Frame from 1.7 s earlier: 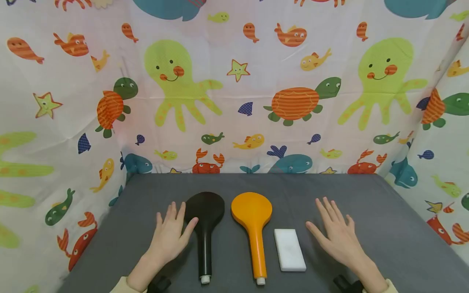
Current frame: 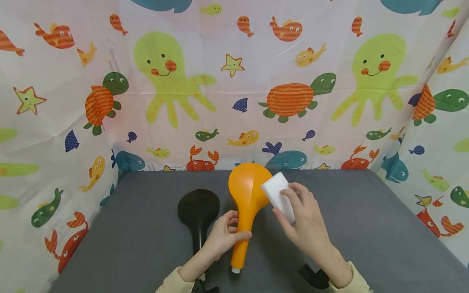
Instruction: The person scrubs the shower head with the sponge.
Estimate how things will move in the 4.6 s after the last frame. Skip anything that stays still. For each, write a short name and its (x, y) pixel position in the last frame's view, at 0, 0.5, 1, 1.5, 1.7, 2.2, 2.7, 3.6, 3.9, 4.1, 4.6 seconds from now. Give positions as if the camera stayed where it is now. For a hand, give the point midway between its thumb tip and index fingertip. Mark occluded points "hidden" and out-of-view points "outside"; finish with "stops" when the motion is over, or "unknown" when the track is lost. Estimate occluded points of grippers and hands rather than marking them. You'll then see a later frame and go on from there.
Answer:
orange shower head: (247, 210) (253, 208) (253, 208) (253, 208) (253, 207) (254, 208) (253, 206) (247, 202) (249, 201) (250, 202) (244, 196)
white sponge: (279, 195) (257, 176) (241, 195) (255, 176) (247, 185) (247, 192) (256, 186) (272, 166) (264, 169) (261, 173) (252, 195)
left hand: (250, 223) (254, 223) (253, 223) (254, 224) (254, 224) (254, 223) (253, 220) (249, 215) (249, 214) (249, 214) (246, 211)
right hand: (276, 201) (257, 189) (248, 202) (258, 188) (254, 195) (255, 201) (262, 197) (271, 178) (267, 182) (265, 184) (259, 202)

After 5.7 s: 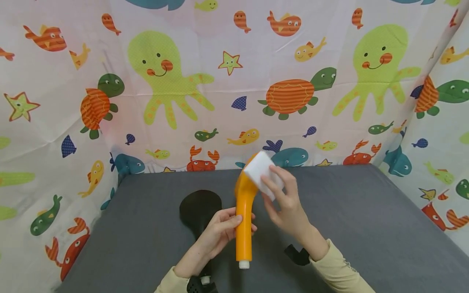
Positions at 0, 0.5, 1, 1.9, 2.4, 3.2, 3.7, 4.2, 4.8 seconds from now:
white sponge: (263, 174) (274, 162) (271, 162) (286, 160) (289, 165) (289, 157) (292, 161) (292, 164) (288, 165)
left hand: (249, 213) (249, 215) (250, 215) (251, 213) (246, 210) (245, 212) (240, 206) (237, 204) (234, 204)
right hand: (264, 187) (271, 174) (272, 173) (290, 164) (293, 168) (298, 162) (297, 165) (296, 166) (287, 172)

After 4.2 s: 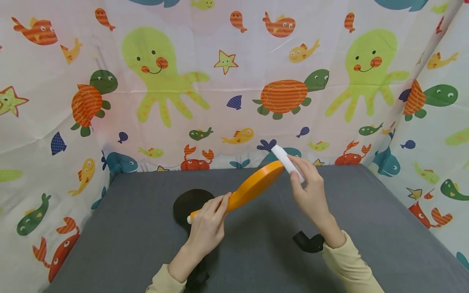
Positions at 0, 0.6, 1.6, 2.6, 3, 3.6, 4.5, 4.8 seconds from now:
white sponge: (287, 163) (282, 164) (249, 186) (281, 165) (287, 163) (252, 179) (251, 165) (256, 167)
left hand: (231, 203) (229, 202) (229, 204) (230, 201) (235, 202) (235, 206) (243, 208) (244, 210)
right hand: (290, 165) (281, 171) (251, 197) (281, 169) (287, 168) (256, 191) (252, 176) (256, 178)

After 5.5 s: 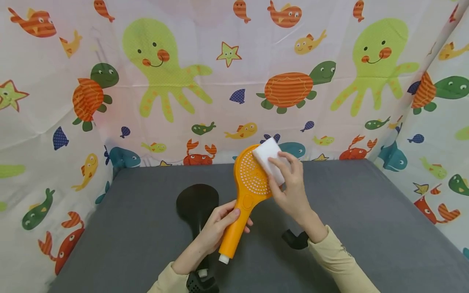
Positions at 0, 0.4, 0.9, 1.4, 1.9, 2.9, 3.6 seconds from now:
orange shower head: (246, 199) (246, 197) (239, 191) (241, 192) (246, 198) (248, 200) (243, 193)
white sponge: (271, 160) (268, 166) (257, 181) (260, 178) (262, 166) (265, 161) (277, 166)
left hand: (248, 206) (247, 205) (241, 200) (242, 202) (247, 206) (249, 207) (242, 200)
right hand: (270, 169) (269, 176) (262, 189) (263, 187) (262, 177) (262, 174) (273, 176)

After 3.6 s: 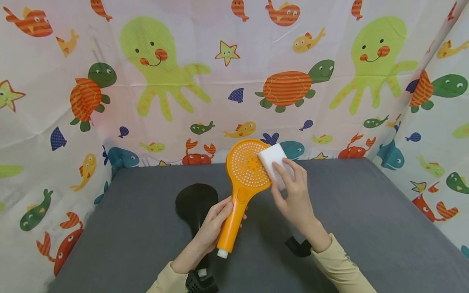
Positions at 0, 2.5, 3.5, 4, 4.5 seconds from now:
orange shower head: (242, 192) hidden (227, 186) (231, 188) (236, 196)
white sponge: (276, 165) (233, 219) (233, 222) (231, 238) (251, 185)
right hand: (271, 176) (241, 232) (242, 233) (240, 245) (254, 200)

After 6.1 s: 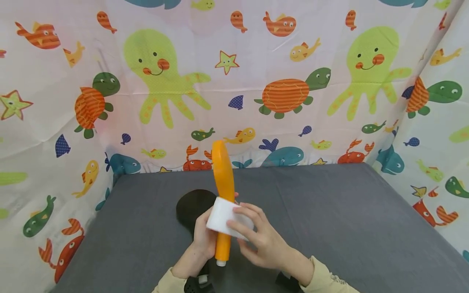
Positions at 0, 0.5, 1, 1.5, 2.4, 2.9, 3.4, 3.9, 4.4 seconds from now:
orange shower head: (226, 194) (227, 193) (231, 195) (235, 198) (222, 190) (226, 191) stops
white sponge: (229, 218) (232, 208) (228, 231) (243, 185) (224, 236) (231, 200) (229, 208) (230, 245) (229, 205)
left hand: (230, 199) (228, 206) (231, 205) (238, 205) (224, 195) (228, 199) (230, 201) (227, 196) (228, 198)
right hand: (236, 231) (238, 221) (237, 237) (245, 202) (231, 246) (235, 217) (236, 222) (238, 249) (235, 220)

